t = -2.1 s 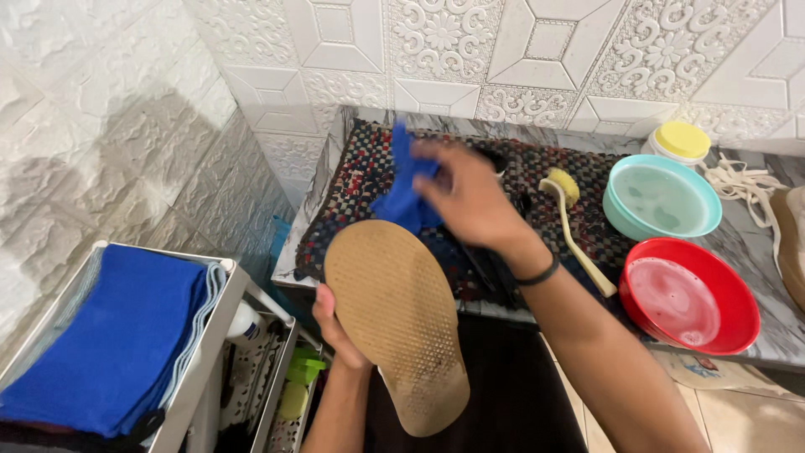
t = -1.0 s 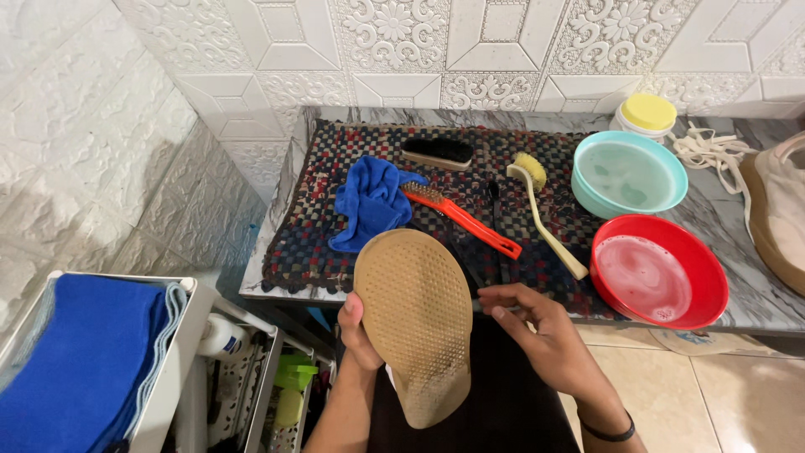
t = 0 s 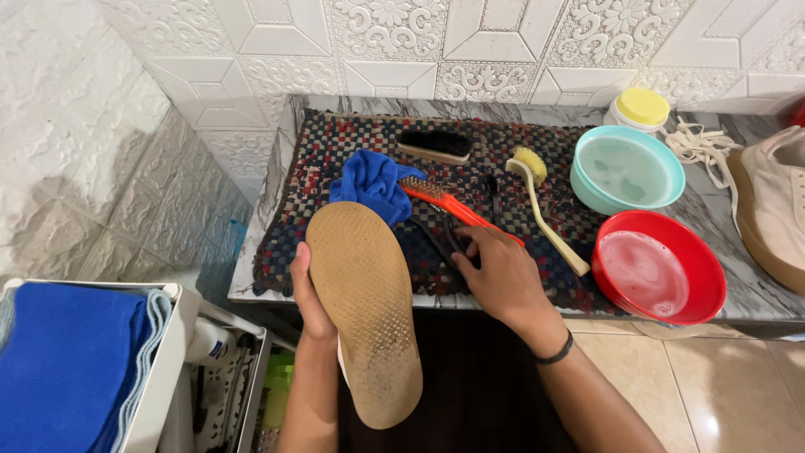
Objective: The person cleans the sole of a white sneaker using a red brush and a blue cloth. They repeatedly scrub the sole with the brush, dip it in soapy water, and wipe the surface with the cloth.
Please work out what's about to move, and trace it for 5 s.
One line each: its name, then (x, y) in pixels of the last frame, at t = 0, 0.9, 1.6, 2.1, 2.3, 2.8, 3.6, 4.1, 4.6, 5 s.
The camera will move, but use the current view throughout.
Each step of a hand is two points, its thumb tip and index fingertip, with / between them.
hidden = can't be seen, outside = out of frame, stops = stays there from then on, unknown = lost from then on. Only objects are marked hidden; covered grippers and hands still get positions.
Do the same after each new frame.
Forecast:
white sneaker with tan sole: (367, 311) (452, 293) (458, 301) (455, 301) (455, 305) stops
small black wire brush: (454, 240) (672, 274) (538, 185) (508, 173) (486, 196) (487, 205) (507, 168) (499, 186) (517, 171) (478, 187)
left hand: (302, 251)/(339, 228) (414, 227)/(445, 219) (442, 238)/(473, 218) (442, 238)/(479, 221) (436, 235)/(472, 218) (436, 235)/(471, 218) (446, 221)/(475, 211) (452, 252)/(461, 209) (448, 258)/(456, 218) (450, 256)/(457, 219)
right hand: (458, 264)/(460, 244) (701, 299)/(676, 275) (502, 173)/(534, 200) (475, 171)/(501, 188) (453, 192)/(484, 211) (465, 195)/(491, 216) (485, 160)/(505, 178) (476, 174)/(497, 199) (497, 160)/(515, 177) (455, 178)/(477, 194)

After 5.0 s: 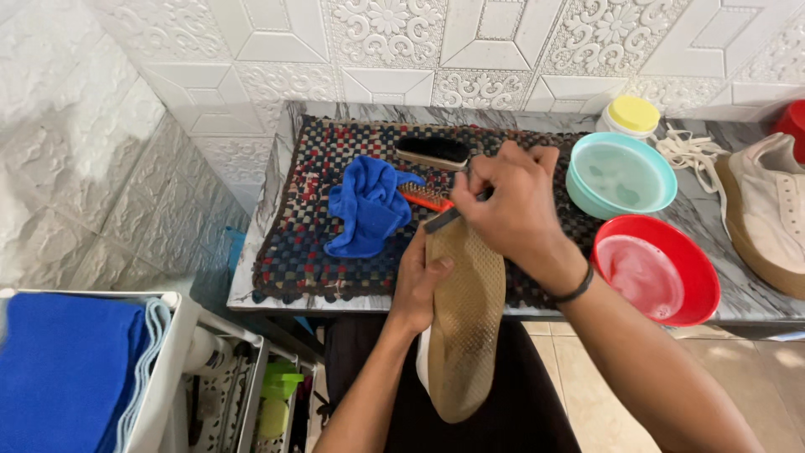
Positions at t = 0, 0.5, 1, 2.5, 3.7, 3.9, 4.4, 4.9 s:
white sneaker with tan sole: (463, 315) (456, 315) (382, 329) (458, 386) (486, 328) (470, 273) (378, 320) (308, 308)
crumpled blue cloth: (369, 205) (369, 205) (358, 191) (451, 263) (366, 200) (366, 200) (366, 200) (352, 182)
small black wire brush: (481, 196) (462, 188) hidden hidden hidden hidden hidden hidden
left hand: (454, 264)/(460, 227) (431, 260)/(445, 226) (320, 285)/(357, 265) (421, 292)/(439, 257) (532, 449)/outside (451, 368)/(412, 277) (322, 265)/(345, 254) (206, 274)/(230, 250)
right hand: (458, 187)/(480, 202) (479, 198)/(469, 192) (374, 204)/(374, 189) (441, 291)/(430, 259) (507, 291)/(473, 225) (470, 313)/(534, 195) (428, 252)/(436, 206) (383, 164)/(371, 146)

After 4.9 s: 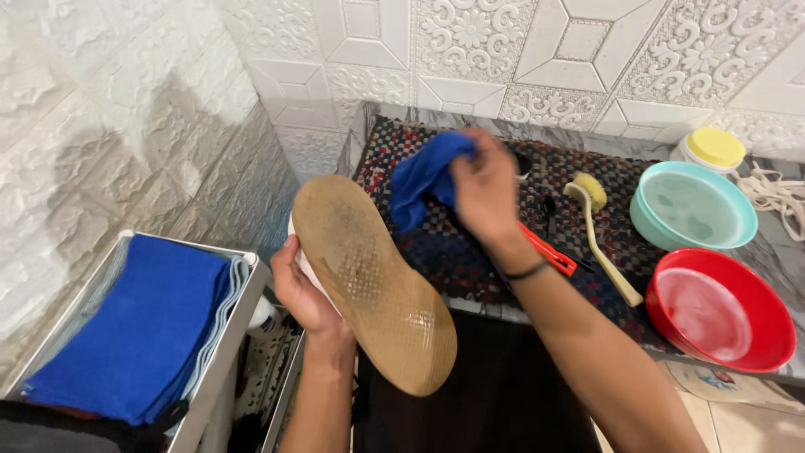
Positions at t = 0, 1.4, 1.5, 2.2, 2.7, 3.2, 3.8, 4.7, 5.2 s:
white sneaker with tan sole: (371, 284) (415, 261) (423, 262) (431, 321) (428, 334) (448, 323) (452, 322) (368, 329) (439, 276)
crumpled blue cloth: (425, 176) (458, 250) (458, 250) (377, 236) (489, 274) (508, 326) (489, 355) (421, 232) (392, 242)
red long-handled brush: (541, 248) (525, 227) (525, 227) (523, 232) (523, 232) (523, 232) (523, 232) (523, 232) (546, 203)
left hand: (292, 240)/(313, 222) (357, 206)/(376, 196) (374, 208)/(393, 202) (381, 280)/(416, 267) (406, 304)/(415, 286) (432, 303)/(437, 286) (486, 322)/(445, 281) (287, 299)/(313, 254) (395, 207)/(435, 213)
right hand: (454, 164)/(445, 146) (515, 263)/(509, 240) (524, 262)/(524, 237) (439, 276)/(432, 244) (515, 273)/(512, 251) (504, 302)/(500, 268) (497, 325)/(473, 303) (481, 252)/(473, 230) (543, 255)/(541, 242)

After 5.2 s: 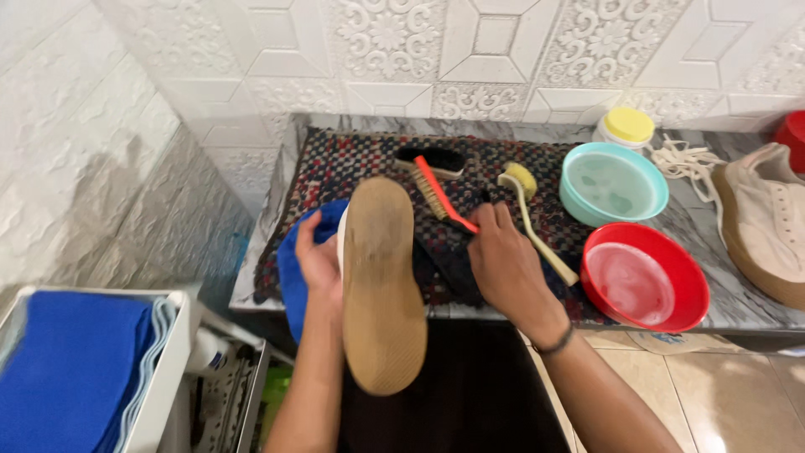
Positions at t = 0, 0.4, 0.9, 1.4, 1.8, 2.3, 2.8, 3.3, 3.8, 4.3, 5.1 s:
white sneaker with tan sole: (381, 286) (398, 296) (416, 291) (421, 295) (423, 292) (426, 295) (429, 287) (433, 278) (434, 286) (438, 295) (441, 284)
red long-handled brush: (450, 206) (650, 185) (655, 191) (666, 274) (673, 286) (687, 295) (647, 246) (503, 182) (444, 169) (409, 227) (447, 182)
left hand: (325, 222)/(369, 222) (341, 228)/(378, 221) (367, 220)/(403, 218) (386, 229)/(408, 229) (389, 222)/(424, 222) (409, 219)/(428, 219) (415, 213)/(431, 218) (406, 211)/(434, 215) (408, 218)/(406, 216) (402, 217)/(402, 220) (407, 218)/(401, 221)
right hand: (479, 250)/(475, 237) (660, 225)/(674, 217) (673, 228)/(679, 216) (698, 317)/(699, 294) (708, 330)/(711, 303) (732, 339)/(726, 304) (700, 286)/(685, 246) (475, 199)/(509, 209) (447, 191)/(463, 192) (418, 240)/(430, 236) (443, 202)/(456, 202)

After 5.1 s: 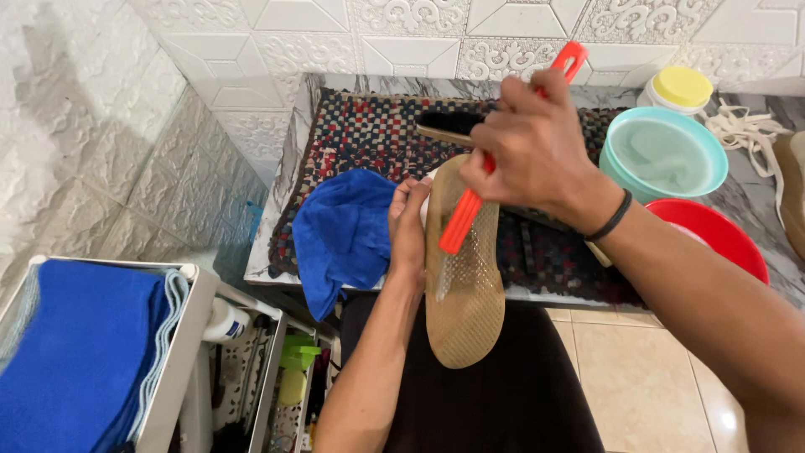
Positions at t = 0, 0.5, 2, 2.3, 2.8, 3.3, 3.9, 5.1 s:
red long-handled brush: (501, 151) (470, 230) (532, 162) (522, 165) (510, 242) (548, 175) (530, 191) (525, 220)
left hand: (428, 191)/(421, 195) (431, 192)/(423, 194) (434, 193)/(430, 194) (436, 193)/(430, 196) (441, 192)/(435, 195) stops
right hand: (472, 174)/(487, 175) (458, 224)/(468, 225) (508, 180)/(524, 185) (481, 196)/(505, 190) (486, 244)/(503, 240) (515, 201)/(532, 203) (502, 214)/(518, 212) (504, 217)/(523, 218)

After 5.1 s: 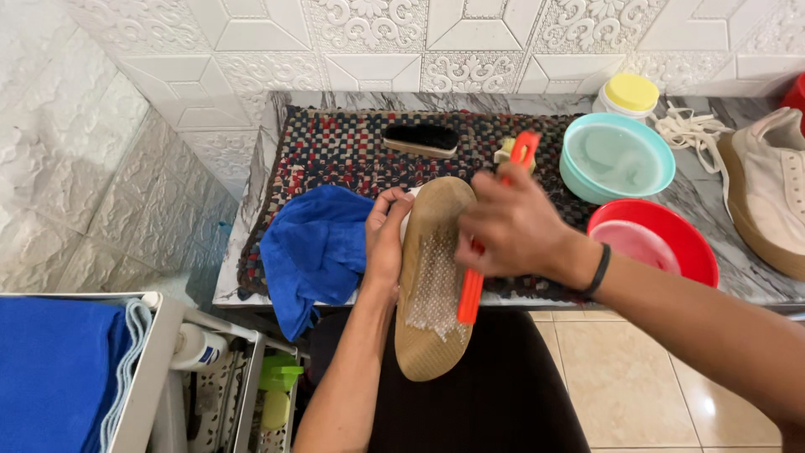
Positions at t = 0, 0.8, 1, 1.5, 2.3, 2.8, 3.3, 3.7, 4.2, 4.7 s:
red long-handled brush: (488, 229) (502, 163) (466, 238) (491, 160) (448, 227) (487, 157) (459, 231) (483, 202) (485, 188) (508, 220)
right hand: (468, 226)/(486, 227) (479, 177)/(493, 185) (441, 231)/(460, 234) (459, 175)/(477, 183) (422, 222)/(443, 227) (449, 178)/(471, 183) (428, 227)/(454, 229) (452, 204)/(473, 208) (495, 180)/(493, 160) (304, 275)/(291, 235)

